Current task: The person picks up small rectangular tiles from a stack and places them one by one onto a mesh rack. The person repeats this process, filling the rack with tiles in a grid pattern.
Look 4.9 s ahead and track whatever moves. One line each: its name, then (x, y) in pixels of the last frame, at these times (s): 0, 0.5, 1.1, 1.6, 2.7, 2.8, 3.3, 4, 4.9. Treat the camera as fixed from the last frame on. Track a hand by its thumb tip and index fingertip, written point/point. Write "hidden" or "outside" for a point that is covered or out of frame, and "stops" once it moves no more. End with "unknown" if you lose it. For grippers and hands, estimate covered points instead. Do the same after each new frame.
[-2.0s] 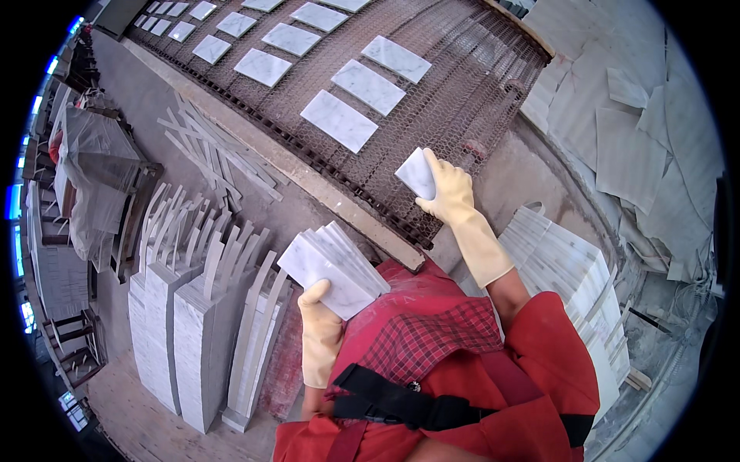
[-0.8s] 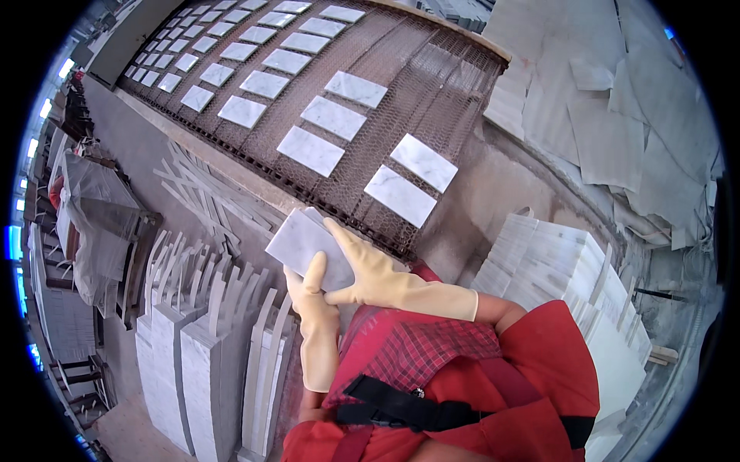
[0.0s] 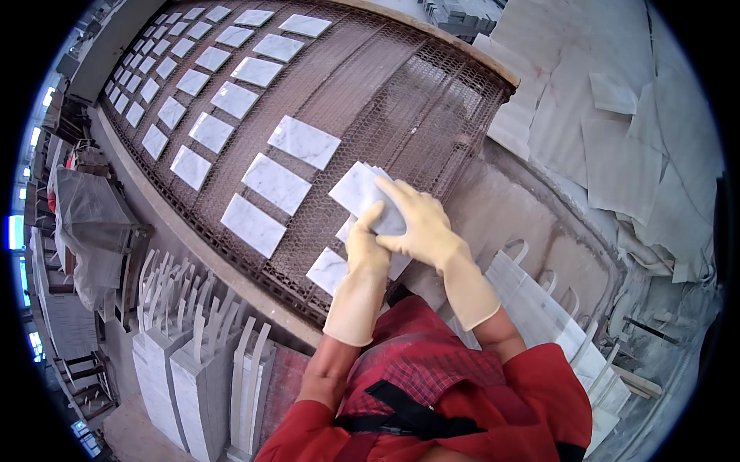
stack of white marble tiles: (367, 196) (380, 185) (399, 198) (399, 198) (399, 198) (399, 198) (386, 193) (398, 194) (390, 192)
white marble tile: hidden hidden (388, 168) (316, 103) (327, 106) stops
white marble tile: hidden hidden hidden hidden hidden hidden hidden (376, 68) (372, 49)
left hand: (377, 204)/(377, 194) (365, 215)/(354, 204) (252, 307)/(244, 309) (259, 305)/(248, 307) (264, 310)/(252, 311) (263, 309)/(252, 309) (263, 309)/(252, 309) (267, 317)/(255, 317) (269, 308)/(256, 309)
right hand: (382, 242)/(379, 179) (400, 219)/(388, 168) (405, 201)/(397, 145) (336, 129)/(330, 87) (363, 92)/(360, 61) (369, 94)/(365, 62) (396, 229)/(388, 181) (382, 86)/(378, 53) (401, 231)/(403, 178)

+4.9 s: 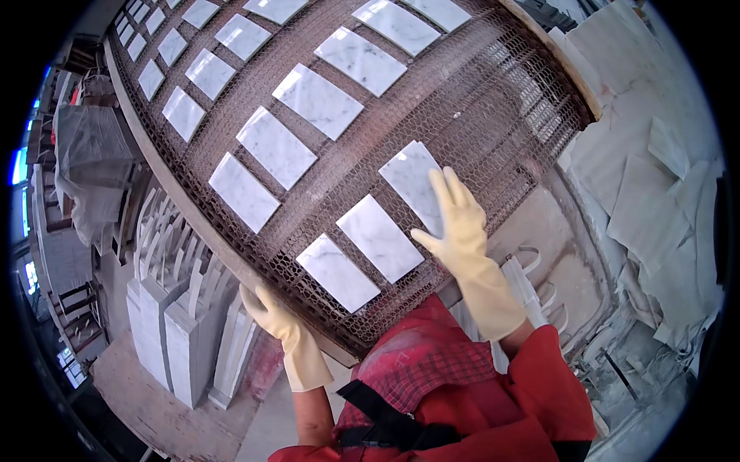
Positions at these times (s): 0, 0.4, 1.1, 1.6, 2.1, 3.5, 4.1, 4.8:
white marble tile: hidden hidden hidden (493, 109) (478, 113) (478, 113) (478, 113) hidden
left hand: (257, 284)/(245, 279) (261, 284)/(247, 280) (264, 286)/(250, 282) (265, 287)/(250, 283) (268, 288)/(253, 285) (273, 296)/(269, 286) (303, 357)/(307, 357) (297, 370)/(305, 369)
right hand: (420, 229)/(436, 169) (419, 211)/(436, 148) (463, 173)/(478, 121) (498, 144)/(508, 103) (459, 208)/(468, 172) (334, 223)/(322, 194) (328, 218)/(316, 189) (190, 342)/(174, 338)

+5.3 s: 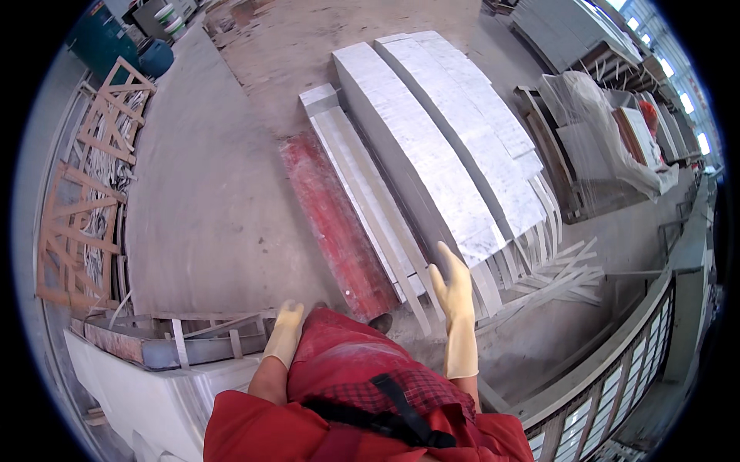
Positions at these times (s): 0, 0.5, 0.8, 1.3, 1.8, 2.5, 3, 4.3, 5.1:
stack of white marble tiles: (319, 99) (319, 99) (319, 99) (327, 102) (330, 106) (317, 147) (321, 194) (370, 349) (444, 430)
left hand: (301, 302)/(291, 299) (301, 193)/(289, 189) (316, 123)/(307, 110) (329, 113)/(318, 95) (324, 116)/(326, 93) (318, 144)/(322, 133) (319, 161)/(338, 158) (351, 344)/(383, 346) (454, 436)/(463, 422)
right hand: (434, 265)/(442, 242) (395, 145)/(405, 124) (396, 140)/(407, 115) (394, 143)/(408, 121) (392, 147)/(406, 124) (390, 133)/(401, 111) (388, 131)/(400, 113) (398, 368)/(396, 360) outside

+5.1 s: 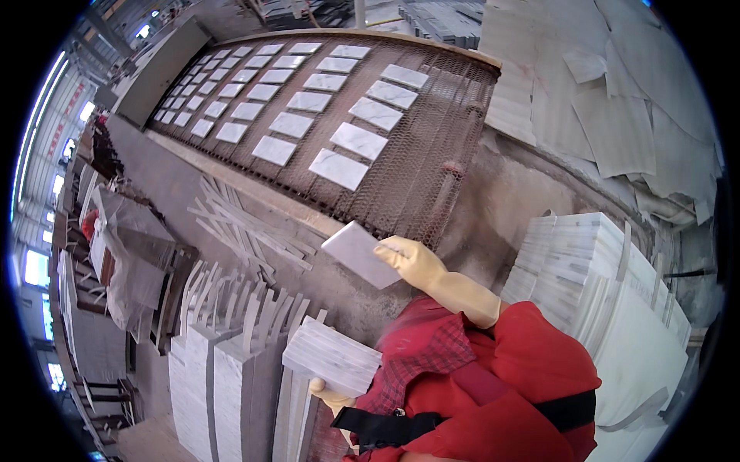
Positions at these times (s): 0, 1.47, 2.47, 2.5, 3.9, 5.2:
stack of white marble tiles: (332, 357) (335, 288) (389, 262) (388, 263) (380, 284) (400, 259)
white marble tile: (362, 254) (418, 206) stops
left hand: (312, 377)/(320, 334) (318, 307)/(345, 268) (370, 261)/(384, 252) (369, 263)/(383, 253) (362, 293)/(369, 278) (384, 251)/(393, 244)
right hand: (374, 252)/(374, 248) (344, 300)/(354, 266) (438, 174)/(437, 178) (436, 173)/(437, 176) (450, 121)/(455, 127) (458, 161)/(456, 165)

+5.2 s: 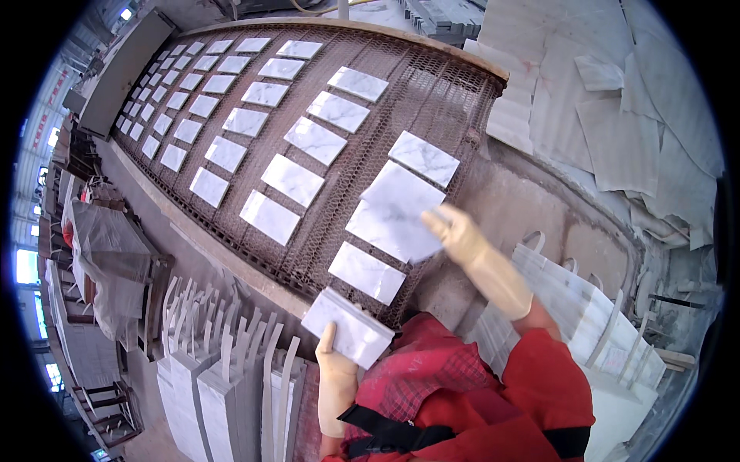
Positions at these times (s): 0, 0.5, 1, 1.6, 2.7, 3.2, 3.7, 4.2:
stack of white marble tiles: (348, 328) (328, 351) (326, 355) (342, 314) (329, 395) (334, 404) (331, 396) (298, 378)
white marble tile: (405, 222) (436, 126) (427, 126) stops
left hand: (328, 324)/(342, 306) (309, 347)/(322, 334) (305, 351)/(315, 338) (323, 323)/(339, 298) (317, 400)/(308, 390) (328, 423)/(307, 411) (317, 394)/(320, 381) (292, 381)/(293, 364)
right hand: (419, 218)/(418, 214) (441, 122)/(442, 129) (453, 100)/(456, 105) (376, 296)/(364, 307) (380, 68)/(385, 62) (394, 58)/(402, 45) (390, 159)/(388, 137) (316, 401)/(304, 357)

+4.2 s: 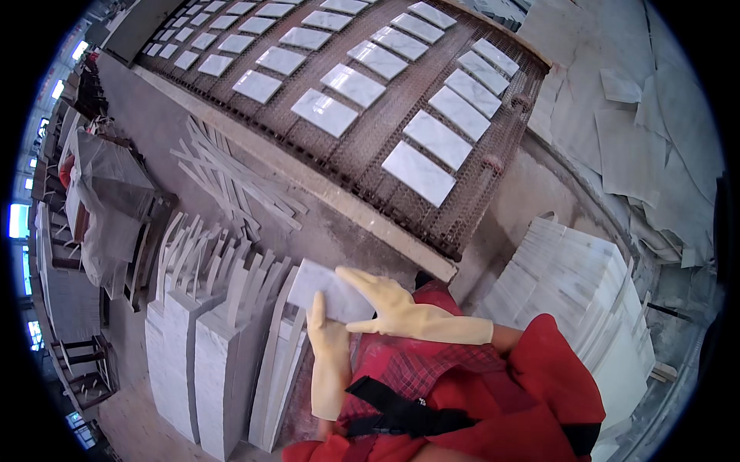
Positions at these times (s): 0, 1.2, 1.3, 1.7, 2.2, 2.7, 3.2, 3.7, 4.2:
stack of white marble tiles: (332, 293) (479, 229) (480, 222) (472, 219) (469, 221) (475, 223) (480, 218) (488, 210) (488, 180)
left hand: (323, 298)/(322, 282) (441, 207)/(440, 178) (442, 197)/(446, 169) (437, 194)/(441, 174) (443, 80)/(450, 70) (422, 26)/(442, 20) (421, 27)/(441, 20) (417, 45)/(439, 34) (438, 230)/(466, 217)
right hand: (353, 322)/(347, 263) (466, 258)/(492, 222) (466, 251)/(492, 217) (457, 247)/(490, 216) (462, 241)/(495, 226) (457, 238)/(488, 232) (463, 230)/(489, 230) (465, 225)/(492, 221) (474, 211)/(502, 180)

